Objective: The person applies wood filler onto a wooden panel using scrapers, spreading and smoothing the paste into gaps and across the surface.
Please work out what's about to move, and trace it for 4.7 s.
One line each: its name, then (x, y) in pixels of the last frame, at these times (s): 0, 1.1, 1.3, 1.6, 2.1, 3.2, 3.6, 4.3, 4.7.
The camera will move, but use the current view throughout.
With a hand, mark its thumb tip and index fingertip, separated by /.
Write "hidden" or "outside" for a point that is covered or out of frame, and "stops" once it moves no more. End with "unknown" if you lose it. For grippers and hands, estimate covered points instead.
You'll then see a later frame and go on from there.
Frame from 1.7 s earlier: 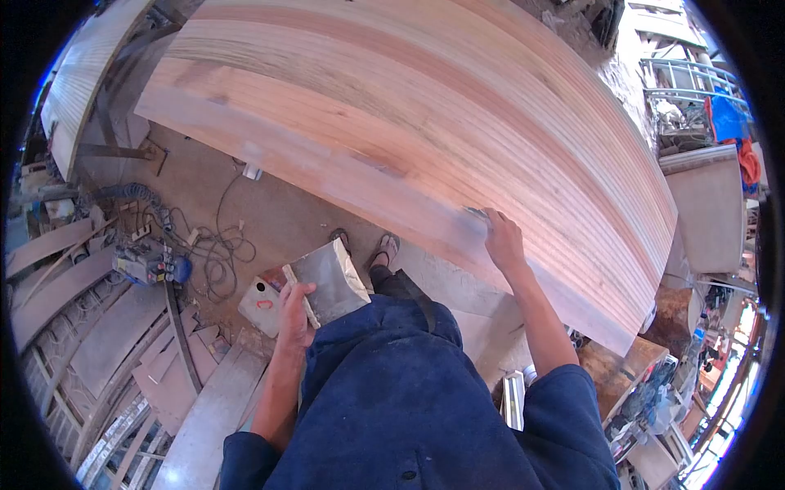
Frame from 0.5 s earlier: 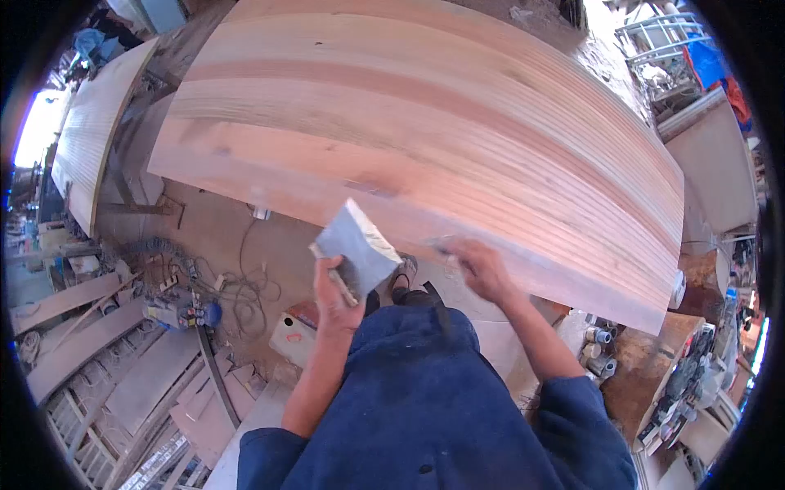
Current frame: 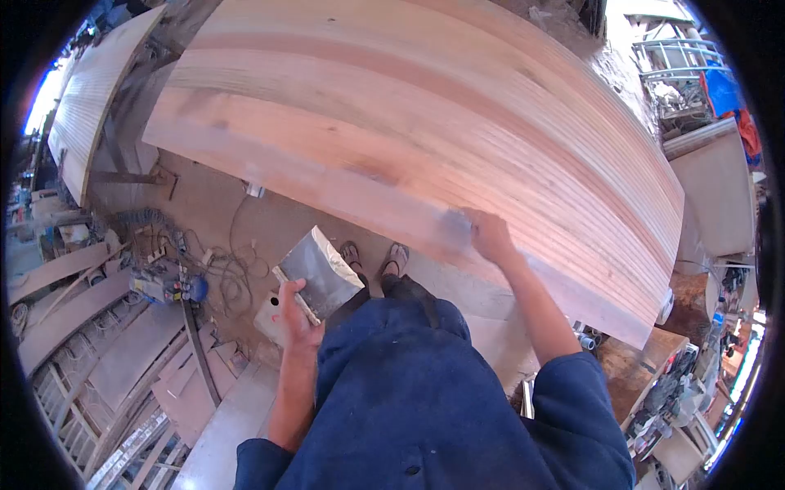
wide metal scraper: (318, 273) (367, 257) (327, 260) (285, 265) (243, 244) (264, 241) (254, 240) (244, 241) (258, 219)
small dark metal scraper: (456, 222) (415, 278) (398, 222) (381, 170) (353, 160) (273, 214) (368, 161) (353, 148) (258, 184)
left hand: (298, 281)/(306, 267) (348, 261)/(351, 243) (309, 266)/(309, 253) (263, 275)/(270, 261) (223, 252)/(233, 243) (243, 252)/(249, 237) (235, 255)/(240, 237) (227, 248)/(239, 236) (237, 227)/(248, 215)
right hand: (478, 222)/(465, 207) (411, 249)/(390, 250) (409, 219)/(404, 207) (394, 176)/(387, 160) (365, 165)/(360, 152) (298, 211)/(268, 203) (378, 165)/(371, 145) (354, 149)/(353, 142) (286, 190)/(255, 176)

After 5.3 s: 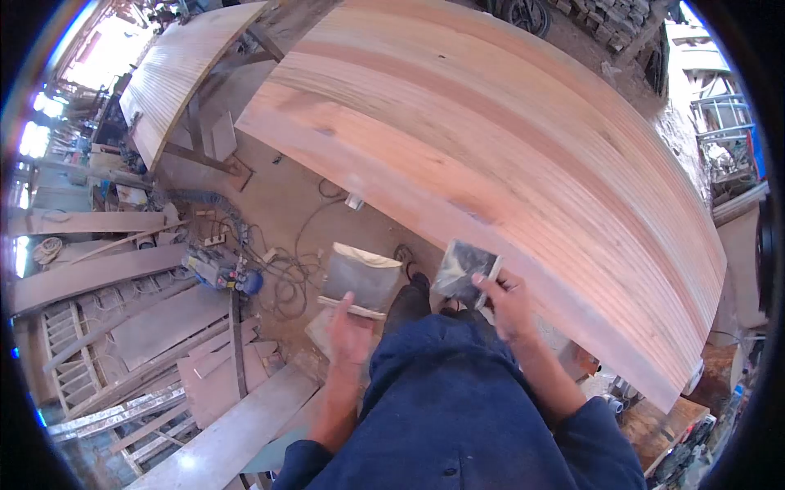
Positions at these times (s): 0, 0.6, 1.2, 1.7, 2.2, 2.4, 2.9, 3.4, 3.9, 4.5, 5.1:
wide metal scraper: (359, 279) (341, 284) (314, 261) (318, 257) (285, 270) (277, 274) (295, 281) (271, 311) (272, 306) (248, 309) (310, 187)
small dark metal scraper: (467, 273) (379, 284) (329, 279) (433, 307) (301, 226) (250, 193) (471, 274) (395, 229) (399, 222) (273, 191) (359, 209)
left hand: (348, 295)/(349, 282) (338, 293)/(345, 276) (298, 254)/(317, 250) (296, 251)/(311, 245) (269, 268)/(282, 263) (265, 264)/(281, 257) (280, 277)/(294, 273) (259, 306)/(270, 302) (259, 302)/(270, 297) (235, 305)/(248, 298) (297, 201)/(303, 189)
right hand: (479, 275)/(472, 269) (383, 288)/(380, 285) (343, 305)/(320, 283) (434, 314)/(442, 298) (382, 218)/(393, 207) (253, 210)/(252, 187) (471, 276)/(490, 278) (399, 232)/(418, 226) (404, 224)/(421, 222) (279, 190)/(289, 183) (358, 210)/(370, 198)

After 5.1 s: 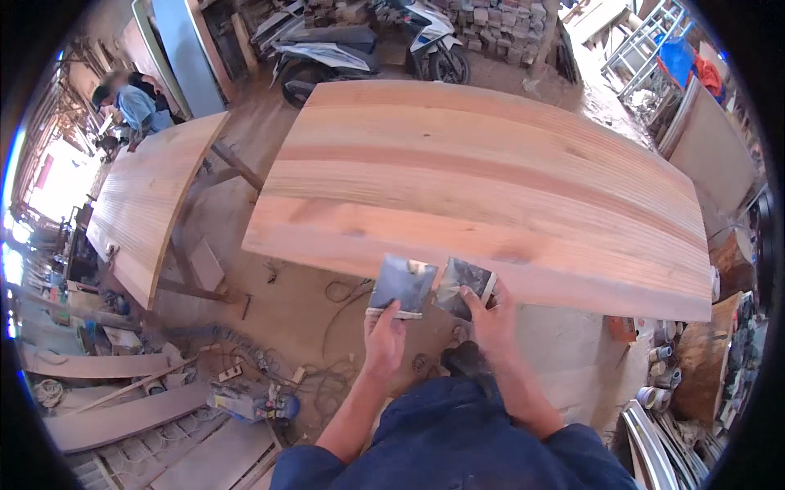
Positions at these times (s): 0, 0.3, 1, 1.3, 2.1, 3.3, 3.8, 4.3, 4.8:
wide metal scraper: (402, 285) (442, 295) (415, 287) (381, 258) (311, 239) (226, 233) (234, 237) stops
small dark metal scraper: (465, 288) (481, 279) (452, 255) (422, 267) (333, 218) (265, 200) (263, 198) (266, 196) (275, 204)
left hand: (394, 303)/(394, 289) (448, 293)/(449, 278) (402, 284)/(408, 276) (366, 255)/(377, 249) (303, 230)/(316, 233) (222, 227)/(228, 230) (231, 232)/(238, 234) stops
right hand: (467, 288)/(469, 275) (485, 277)/(487, 266) (471, 268)/(459, 247) (441, 279)/(417, 262) (339, 229)/(327, 222) (268, 207)/(265, 194) (263, 203)/(264, 193) (266, 203)/(267, 192) (278, 210)/(278, 198)

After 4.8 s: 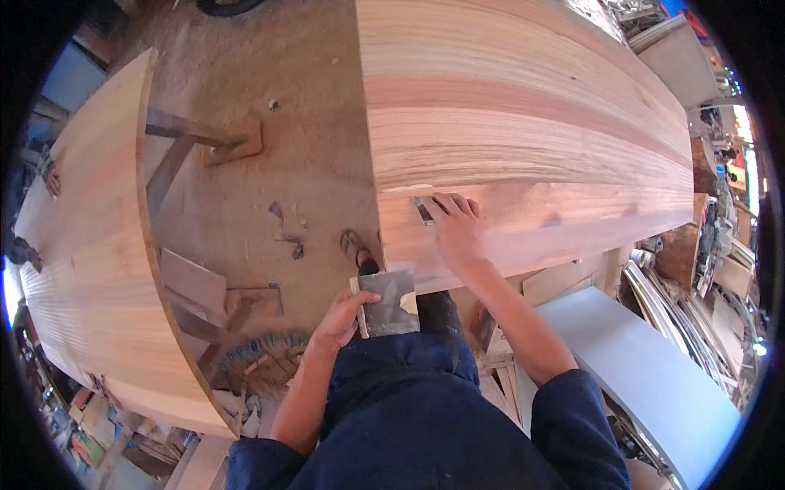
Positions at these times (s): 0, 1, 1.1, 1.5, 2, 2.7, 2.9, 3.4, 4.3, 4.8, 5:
wide metal scraper: (386, 304) (392, 303) (393, 303) (394, 302) (393, 301) (506, 267) (479, 259) (417, 281) (499, 292) (520, 283) (521, 281)
small dark metal scraper: (428, 209) (494, 202) (495, 205) (508, 203) (522, 200) (566, 276) (554, 255) (537, 203) (570, 199) (583, 200) (586, 197)
left hand: (376, 297)/(380, 289) (383, 298)/(385, 288) (381, 297)/(384, 287) (382, 296)/(381, 284) (378, 294)/(379, 290) (506, 250)/(494, 241) (476, 244)/(461, 239) (406, 270)/(403, 261) (493, 281)/(487, 277) (517, 272)/(508, 266) (518, 273)/(510, 266)
right hand: (444, 220)/(427, 197) (498, 217)/(489, 193) (500, 219)/(491, 194) (512, 216)/(506, 191) (530, 219)/(523, 194) (570, 303)/(564, 294) (561, 270)/(547, 253) (539, 217)/(534, 194) (569, 213)/(567, 189) (582, 213)/(582, 192) (585, 208)/(584, 188)

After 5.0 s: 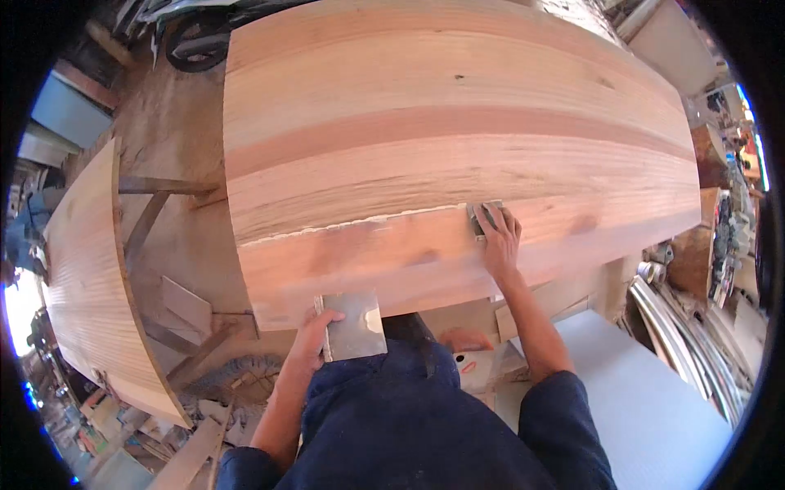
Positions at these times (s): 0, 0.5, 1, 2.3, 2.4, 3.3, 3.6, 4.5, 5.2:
wide metal scraper: (351, 326) (367, 298) (231, 299) (294, 286) (291, 287) (246, 288) (229, 292) (196, 304) (197, 254)
small dark metal scraper: (486, 219) (416, 299) (334, 286) (466, 215) (463, 220) (409, 239) (386, 241) (321, 239) (482, 194)
left hand: (338, 317)/(344, 309) (356, 286)/(373, 280) (220, 285)/(239, 273) (287, 283)/(294, 277) (284, 285)/(291, 280) (239, 290)/(247, 287) (221, 291)/(231, 287) (190, 303)/(194, 312) (190, 249)/(198, 248)
right hand: (488, 234)/(479, 209) (410, 329)/(396, 307) (315, 311)/(325, 298) (464, 222)/(449, 195) (463, 227)/(449, 202) (392, 245)/(379, 222) (363, 245)/(350, 222) (291, 257)/(278, 233) (467, 198)/(471, 179)

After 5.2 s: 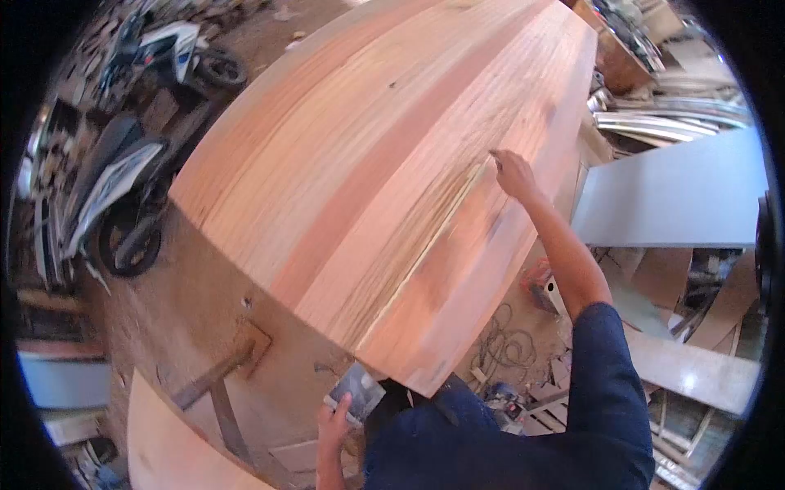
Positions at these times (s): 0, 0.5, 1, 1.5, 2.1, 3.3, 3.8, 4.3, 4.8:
wide metal scraper: (356, 393) (358, 389) (345, 407) (416, 396) (424, 298) (318, 304) (304, 307) (314, 315) (317, 307)
small dark metal scraper: (494, 159) (458, 254) (372, 393) (464, 405) (340, 262) stops
left hand: (348, 396)/(349, 390) (348, 391)/(348, 385) (335, 405)/(334, 394) (406, 395)/(414, 370) (416, 290)/(408, 278) (304, 297)/(308, 286) (293, 300)/(302, 289) (303, 303)/(314, 299) (306, 296)/(319, 286)
right hand: (501, 168)/(490, 154) (463, 262)/(455, 252) (381, 404)/(375, 391) (462, 418)/(455, 413) (476, 249)/(473, 239) (501, 202)/(514, 179) (485, 234)/(509, 205) (460, 269)/(485, 239) (430, 309)/(455, 277)

